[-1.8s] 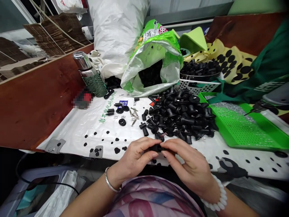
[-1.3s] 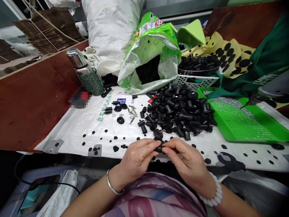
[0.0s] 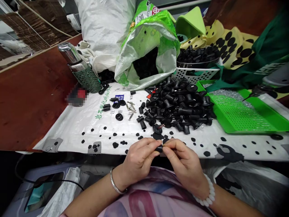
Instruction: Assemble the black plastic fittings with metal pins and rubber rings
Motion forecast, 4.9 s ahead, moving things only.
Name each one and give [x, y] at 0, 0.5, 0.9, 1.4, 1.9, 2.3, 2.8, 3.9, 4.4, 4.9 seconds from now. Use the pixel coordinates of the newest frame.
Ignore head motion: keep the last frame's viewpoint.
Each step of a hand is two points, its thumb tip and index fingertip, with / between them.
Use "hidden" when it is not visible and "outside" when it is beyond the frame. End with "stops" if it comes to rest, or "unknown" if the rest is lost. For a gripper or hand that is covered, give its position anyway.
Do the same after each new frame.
black plastic sleeve fitting: [158, 148] [156, 145] [156, 151] [153, 146] [158, 138] [157, 135] [153, 144] [149, 146] [150, 141] [153, 142]
left hand: [156, 152]/[165, 142] [158, 148]/[160, 140] [151, 138]/[152, 155] [148, 140]/[154, 147] [147, 135]/[153, 135] [152, 138]/[151, 135] [147, 138]/[147, 147] [144, 139]/[144, 150] [141, 136]/[145, 144] [146, 142]/[147, 137]
right hand: [165, 148]/[164, 153] [167, 145]/[164, 149] [163, 154]/[159, 154] [160, 145]/[162, 156] [158, 142]/[154, 133] [165, 141]/[158, 133] [161, 146]/[153, 139] [151, 143]/[151, 149] [154, 140]/[149, 140] [155, 143]/[150, 139]

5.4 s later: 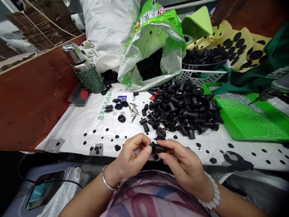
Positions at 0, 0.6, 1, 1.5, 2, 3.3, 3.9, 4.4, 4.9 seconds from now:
black plastic sleeve fitting: [159, 148] [159, 148] [160, 147] [162, 149] [165, 146] [146, 145] [142, 138] [139, 133] [141, 134]
left hand: [151, 146]/[150, 150] [149, 149]/[149, 149] [151, 150]/[153, 151] [154, 148]/[152, 150] [156, 148]/[157, 150] [146, 151]/[147, 143] [145, 142]/[142, 136] [148, 135]/[144, 133] [151, 132]/[151, 127]
right hand: [163, 153]/[158, 144] [163, 152]/[157, 143] [164, 148]/[157, 145] [168, 152]/[160, 146] [168, 147]/[161, 143] [178, 136]/[173, 129] [160, 135]/[158, 127] [159, 138]/[155, 127] [157, 137]/[153, 125]

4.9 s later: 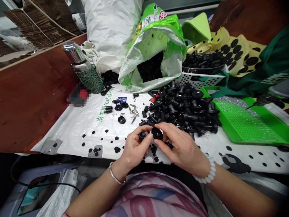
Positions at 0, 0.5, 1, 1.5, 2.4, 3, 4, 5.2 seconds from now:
black disc with metal pin: [157, 133] [150, 132] [151, 132] [151, 131] [157, 139] [156, 138] [155, 137] [156, 135]
left hand: [153, 134]/[152, 128] [148, 131]/[149, 127] [152, 135]/[153, 129] [153, 133]/[153, 128] [156, 135]/[156, 135] [155, 133]/[155, 133] [153, 135]/[151, 132] [153, 137]/[155, 132]
right hand: [159, 139]/[155, 127] [158, 137]/[154, 128] [158, 136]/[154, 135] [159, 136]/[155, 133] [164, 139]/[155, 139] [167, 141]/[161, 133] [161, 148]/[158, 144] [161, 139]/[159, 140]

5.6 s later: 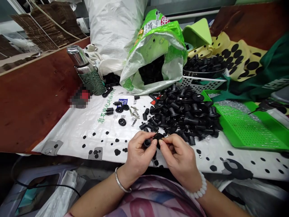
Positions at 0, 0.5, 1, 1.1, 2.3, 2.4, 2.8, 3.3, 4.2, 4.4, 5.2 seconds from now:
black plastic sleeve fitting: [147, 143] [146, 141] [146, 143] [147, 143] [150, 145] [149, 145] [145, 141] [149, 146] [149, 150] stops
black disc with metal pin: [158, 138] [158, 135] [159, 141] [160, 140] [169, 147] [169, 146] [166, 147] [162, 149] [157, 151] [160, 155] [157, 152]
left hand: [155, 140]/[156, 135] [156, 140]/[155, 133] [159, 143]/[159, 137] [159, 144]/[159, 136] [154, 151]/[154, 141] [154, 151]/[154, 142] [149, 147]/[151, 135] [148, 150]/[153, 138] [150, 154]/[151, 147] [151, 157]/[153, 149] [153, 155]/[153, 149]
right hand: [161, 142]/[162, 146] [162, 138]/[162, 138] [165, 147]/[162, 145] [166, 147]/[164, 145] [177, 148]/[173, 145] [177, 149]/[174, 144] [175, 149]/[170, 145] [172, 151]/[165, 147] [166, 159]/[156, 144] [170, 168]/[161, 147] [163, 156]/[154, 145]

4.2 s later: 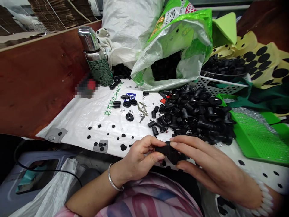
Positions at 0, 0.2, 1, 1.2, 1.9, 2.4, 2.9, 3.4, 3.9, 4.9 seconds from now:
black plastic sleeve fitting: [162, 150] [164, 153] [162, 152] [163, 147] [165, 151] [167, 151] [163, 150] [163, 149] [158, 142] hidden
black disc with metal pin: [172, 153] [175, 157] [171, 153] [171, 147] [173, 155] [175, 153] [169, 152] [167, 149] [163, 144] hidden
left hand: [163, 155]/[164, 147] [165, 158]/[167, 150] [167, 156]/[166, 149] [167, 152]/[164, 146] [171, 155]/[165, 149] [170, 152]/[167, 149] [158, 134]/[164, 126] [158, 141]/[166, 129] [156, 128]/[161, 123] [128, 121]/[130, 117]
right hand: [181, 162]/[172, 145] [186, 172]/[177, 149] [179, 159]/[169, 146] [177, 154]/[170, 137] [180, 163]/[170, 142] [176, 163]/[169, 146] [168, 162]/[165, 142] [163, 144]/[165, 164] [170, 151]/[166, 133] [167, 116]/[166, 110]

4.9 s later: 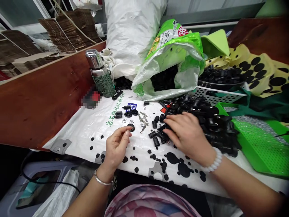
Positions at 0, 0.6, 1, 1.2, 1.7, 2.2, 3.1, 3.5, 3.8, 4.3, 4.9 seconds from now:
black round disc: [128, 114] [128, 114] [128, 114] [129, 112] [143, 129] [160, 148] [160, 157] [163, 161] [161, 159] [163, 160] [163, 157]
metal pin: hidden [140, 114] [145, 120] [156, 135] [164, 137] [168, 151] [166, 155] [167, 156] stops
left hand: [129, 132]/[131, 128] [120, 138]/[124, 135] [125, 124]/[127, 121] [131, 116]/[130, 114] [140, 128]/[146, 123] [157, 152]/[163, 140] [159, 156]/[164, 151] [165, 159]/[166, 165] [160, 160]/[164, 165] [159, 159]/[162, 167] [161, 156]/[165, 166]
right hand: [167, 127]/[166, 120] [138, 122]/[139, 117] [153, 122]/[148, 121] [158, 131]/[153, 130] [172, 137]/[169, 134] [182, 160]/[175, 159] [171, 162]/[164, 167] [173, 164]/[165, 168] [171, 159]/[166, 161] [163, 170]/[160, 152] [169, 170]/[166, 149]

